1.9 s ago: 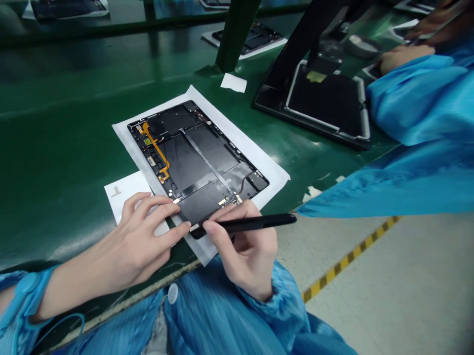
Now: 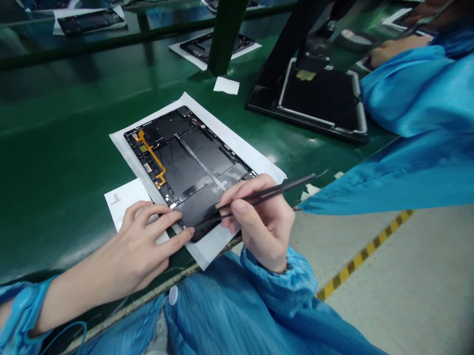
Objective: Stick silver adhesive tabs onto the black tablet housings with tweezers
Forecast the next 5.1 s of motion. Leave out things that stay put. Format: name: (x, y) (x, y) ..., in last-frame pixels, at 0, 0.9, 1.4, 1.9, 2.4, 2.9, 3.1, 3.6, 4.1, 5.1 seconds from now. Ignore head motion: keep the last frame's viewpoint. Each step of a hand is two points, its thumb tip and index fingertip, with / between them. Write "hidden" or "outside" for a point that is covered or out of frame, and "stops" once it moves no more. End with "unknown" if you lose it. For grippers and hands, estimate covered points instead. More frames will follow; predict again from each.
black tweezers: (259, 196) (257, 200) (211, 122) (227, 136) (248, 155) (272, 176) (295, 206) (187, 154) (135, 163) (137, 162)
black tablet housing on white liner: (190, 170) (199, 174) (79, 46) (41, 68) (23, 72) stops
black tablet housing on white liner: (216, 47) (216, 47) (216, 47) (186, 40) (174, 44) (201, 144) (217, 167) (211, 167) stops
left hand: (165, 244)/(191, 234) (160, 109)/(157, 110) (24, 41)/(20, 44) (2, 58)/outside outside outside unknown
right hand: (236, 196)/(234, 198) (239, 196)/(232, 201) (198, 126)/(209, 140) (162, 76)/(166, 66) (152, 61)/(156, 52) (265, 166)/(261, 171) (285, 196)/(273, 201) (157, 114)/(175, 167) (118, 166)/(131, 174) (127, 166)/(131, 172)

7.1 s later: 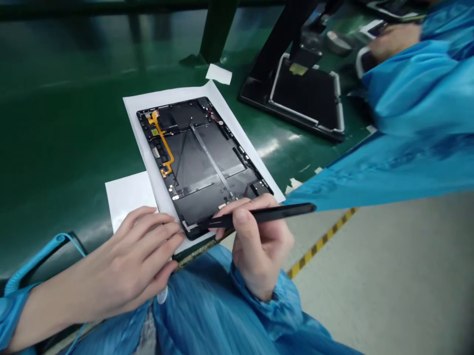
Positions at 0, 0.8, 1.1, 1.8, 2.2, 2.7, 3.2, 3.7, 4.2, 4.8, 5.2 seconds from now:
black tweezers: (256, 216) (249, 217) (251, 217) (254, 218) (243, 214) (242, 215) (245, 217) (242, 215) (239, 213) (249, 244) (247, 237)
left hand: (173, 257)/(187, 240) (172, 252)/(188, 240) (171, 252)/(188, 239) (169, 252)/(190, 234) (168, 247)/(190, 236) (169, 248)/(189, 236) (158, 236)/(185, 223) (158, 231)/(186, 225) stops
right hand: (237, 207)/(231, 216) (226, 203)/(225, 219) (226, 203)/(225, 219) (230, 203)/(228, 217) (214, 205)/(215, 217) (212, 206)/(213, 219) (216, 205)/(218, 222) (214, 204)/(218, 223) (212, 202)/(219, 222) (208, 225)/(211, 238) (208, 224)/(211, 235)

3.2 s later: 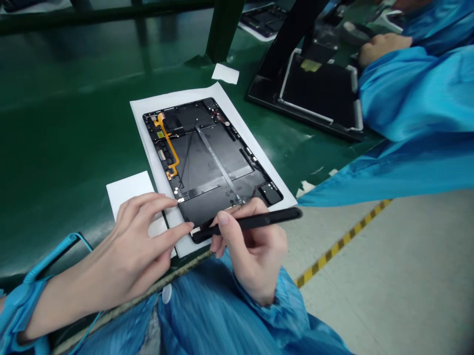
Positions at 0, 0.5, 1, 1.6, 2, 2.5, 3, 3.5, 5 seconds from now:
black tweezers: (250, 222) (247, 219) (245, 217) (255, 250) (253, 243) (252, 216) (250, 216) (251, 216) (269, 212)
left hand: (163, 238)/(190, 226) (163, 233)/(190, 227) (164, 232)/(189, 228) (164, 233)/(189, 228) (165, 234)/(189, 227) (162, 238)/(189, 234) (162, 236)/(186, 238) (161, 234)/(187, 238) (165, 235)/(192, 231)
right hand: (221, 209)/(223, 226) (219, 208)/(223, 227) (217, 205)/(224, 227) (213, 229)/(216, 243) (212, 228)/(215, 239) (227, 220)/(224, 219) (217, 218)/(215, 222) (215, 219)/(215, 224) (231, 213)/(235, 211)

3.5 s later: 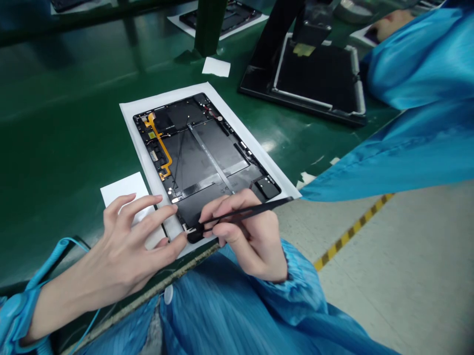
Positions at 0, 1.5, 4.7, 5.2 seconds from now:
black tweezers: (244, 213) (262, 208) hidden hidden
left hand: (158, 237)/(184, 239) (162, 237)/(189, 231) (67, 116)/(62, 122) (62, 107)/(56, 106)
right hand: (208, 219)/(209, 223) (224, 212)/(227, 209) unknown

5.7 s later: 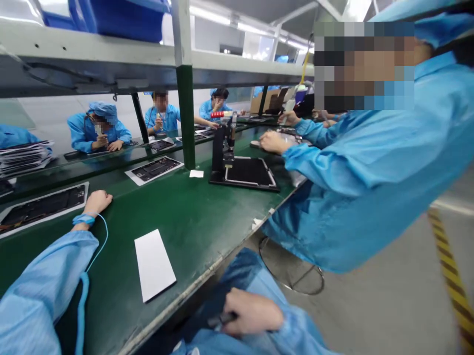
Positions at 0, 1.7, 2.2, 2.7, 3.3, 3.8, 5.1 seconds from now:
black tweezers: hidden hidden (192, 175) (227, 200) (168, 193) (156, 227) (157, 226)
black tablet housing on white liner: (156, 169) (162, 172) (171, 186) (204, 213) (186, 218) stops
white backing sheet of silver tabs: (154, 263) (154, 263) (154, 263) (146, 263) (140, 263) (139, 249) (139, 249)
left hand: (114, 195)/(109, 192) (156, 165)/(154, 166) (164, 247)/(171, 241) (139, 263)/(152, 270) (134, 240)/(142, 228) (150, 265)/(154, 238) (151, 265)/(155, 244)

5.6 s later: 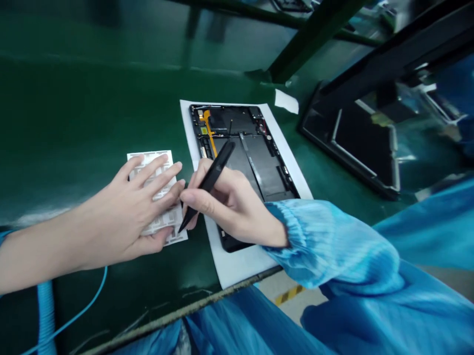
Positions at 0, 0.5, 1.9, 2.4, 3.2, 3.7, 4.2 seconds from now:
black tweezers: (207, 184) (325, 251) (321, 291) (323, 293) (320, 293) (324, 293) (318, 281)
small silver adhesive tab: (178, 234) (235, 243) (222, 249) (224, 249) (226, 249) stops
left hand: (172, 221)/(182, 186) (211, 259)/(214, 255) (215, 266)/(216, 259) stops
right hand: (177, 198)/(193, 201) (310, 240)/(294, 243) (274, 248)/(287, 274) (276, 249)/(287, 276) (273, 250)/(285, 275) (282, 252)/(292, 280) (276, 242)/(284, 272)

